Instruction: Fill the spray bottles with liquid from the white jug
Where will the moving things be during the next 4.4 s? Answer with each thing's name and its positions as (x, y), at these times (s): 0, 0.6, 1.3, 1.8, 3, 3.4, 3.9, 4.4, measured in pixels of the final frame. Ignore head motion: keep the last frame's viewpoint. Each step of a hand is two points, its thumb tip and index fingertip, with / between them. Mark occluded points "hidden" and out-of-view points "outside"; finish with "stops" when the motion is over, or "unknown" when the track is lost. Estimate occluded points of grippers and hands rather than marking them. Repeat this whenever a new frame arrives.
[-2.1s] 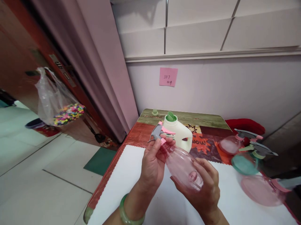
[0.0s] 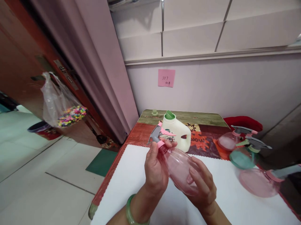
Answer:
pink spray bottle with grey and pink trigger: (180, 167) (184, 184) (181, 189) (184, 191) (183, 181) (182, 180) (181, 184) (181, 184)
left hand: (156, 142)/(165, 142) (159, 157)/(167, 153) (153, 157)/(164, 156) (157, 161)/(169, 159) (158, 150)/(164, 151) (157, 149)/(164, 151) (156, 151)/(167, 153) (155, 154)/(165, 155)
right hand: (179, 172)/(190, 170) (184, 186)/(198, 189) (178, 190)/(196, 196) (175, 191)/(198, 192) (182, 183)/(187, 187) (186, 183)/(184, 189) (175, 187)/(196, 183) (181, 187)/(189, 192)

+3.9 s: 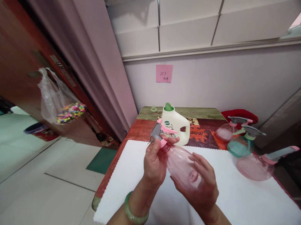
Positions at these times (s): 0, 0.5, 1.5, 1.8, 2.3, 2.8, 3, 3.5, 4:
pink spray bottle with grey and pink trigger: (181, 165) (181, 166) (182, 168) (180, 170) (170, 159) (174, 165) (171, 161) (171, 162) (169, 164)
left hand: (157, 136)/(167, 139) (156, 139)/(165, 140) (157, 140)/(167, 141) (161, 142)/(169, 143) (151, 133)/(157, 134) (158, 138)/(164, 139) (155, 135)/(160, 136) (153, 137)/(160, 139) (156, 142)/(161, 142)
right hand: (175, 171)/(195, 163) (181, 171)/(189, 173) (191, 173)/(183, 158) (193, 159)/(170, 171) (166, 179)/(186, 154) (190, 159)/(169, 164) (171, 181)/(188, 151) (197, 164)/(178, 156) (167, 181)/(177, 158)

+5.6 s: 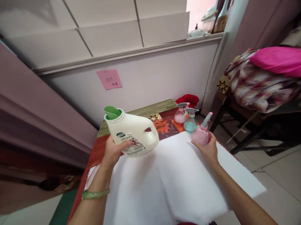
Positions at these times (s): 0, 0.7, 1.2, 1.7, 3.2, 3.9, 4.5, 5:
white jug with green spout: (132, 134) (125, 157) stops
pink translucent spray bottle: (200, 136) (188, 149) hidden hidden hidden (93, 218) (136, 143) (126, 134)
grey and pink spray head with tube: (206, 121) (204, 117) (117, 146) (107, 158) (91, 153) (73, 151) hidden outside
left hand: (132, 144)/(127, 134) (99, 160)/(94, 155) (116, 168)/(126, 157) (107, 190)/(124, 172) (90, 170)/(107, 162) (83, 158)/(91, 152) outside (26, 198)/(28, 183)
right hand: (192, 140)/(208, 132) (185, 151)/(196, 133) (133, 221)/(138, 157) (150, 166)/(122, 199) (147, 170)/(125, 177) (136, 196)/(153, 158) (151, 147)/(160, 121) (145, 137)/(146, 113)

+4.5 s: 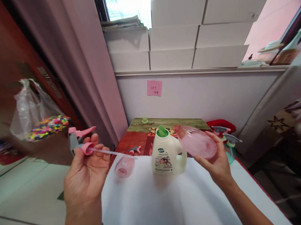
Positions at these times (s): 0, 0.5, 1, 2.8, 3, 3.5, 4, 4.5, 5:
pink translucent spray bottle: (198, 142) (187, 133) (184, 127) (168, 115) (170, 116) (178, 115) (186, 175) (174, 178) (173, 181)
grey and pink spray head with tube: (78, 140) (96, 143) (99, 142) hidden (103, 143) (106, 141) (105, 142) (130, 145) (143, 146)
left hand: (76, 149)/(85, 139) (97, 151)/(102, 142) (100, 152)/(104, 142) unknown
right hand: (193, 154)/(206, 134) (189, 143)/(192, 122) (190, 135)/(185, 114) (175, 121)/(158, 102) (177, 121)/(160, 103) (187, 123)/(178, 100) (190, 192)/(196, 160) (172, 196)/(187, 166) (169, 191)/(180, 183)

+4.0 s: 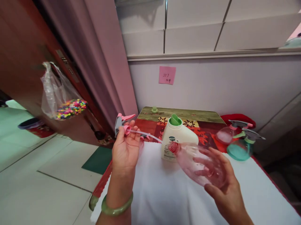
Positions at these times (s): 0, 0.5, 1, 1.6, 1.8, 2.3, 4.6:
pink translucent spray bottle: (199, 164) (187, 165) (188, 169) (183, 179) (176, 171) (175, 170) (157, 122)
grey and pink spray head with tube: (121, 123) (146, 128) (159, 131) (158, 133) (152, 132) (150, 129) (167, 123)
left hand: (123, 126)/(125, 120) (147, 131)/(152, 129) (161, 136)/(164, 135) (159, 144)/(165, 140) (155, 140)/(159, 138) (150, 139)/(157, 137) unknown
right hand: (203, 179)/(211, 151) (184, 180)/(201, 155) (180, 175)/(194, 170) (199, 169)/(167, 169) (166, 190)/(187, 157) (189, 170)/(172, 157) (221, 160)/(218, 160)

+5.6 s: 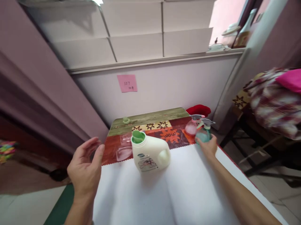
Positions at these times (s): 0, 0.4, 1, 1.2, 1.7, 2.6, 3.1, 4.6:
green translucent spray bottle: (203, 136) (177, 162) (157, 182) (157, 170) (157, 176) (174, 143) (161, 135) (132, 126)
grey and green spray head with tube: (207, 123) (169, 123) (133, 144) (130, 141) (122, 141) (13, 180) (46, 177) (56, 173)
left hand: (104, 146)/(96, 140) (148, 147)/(155, 140) (141, 150)/(151, 146) (140, 145)/(146, 139) (132, 143)/(141, 138) (11, 180)/(25, 161) (55, 174)/(64, 162) (67, 170)/(73, 160)
right hand: (196, 137)/(210, 134) (185, 166)/(174, 144) (173, 161)/(144, 184) (166, 175)/(157, 160) (172, 160)/(147, 174) (171, 158)/(178, 133) (162, 147)/(162, 122) (141, 136)/(118, 117)

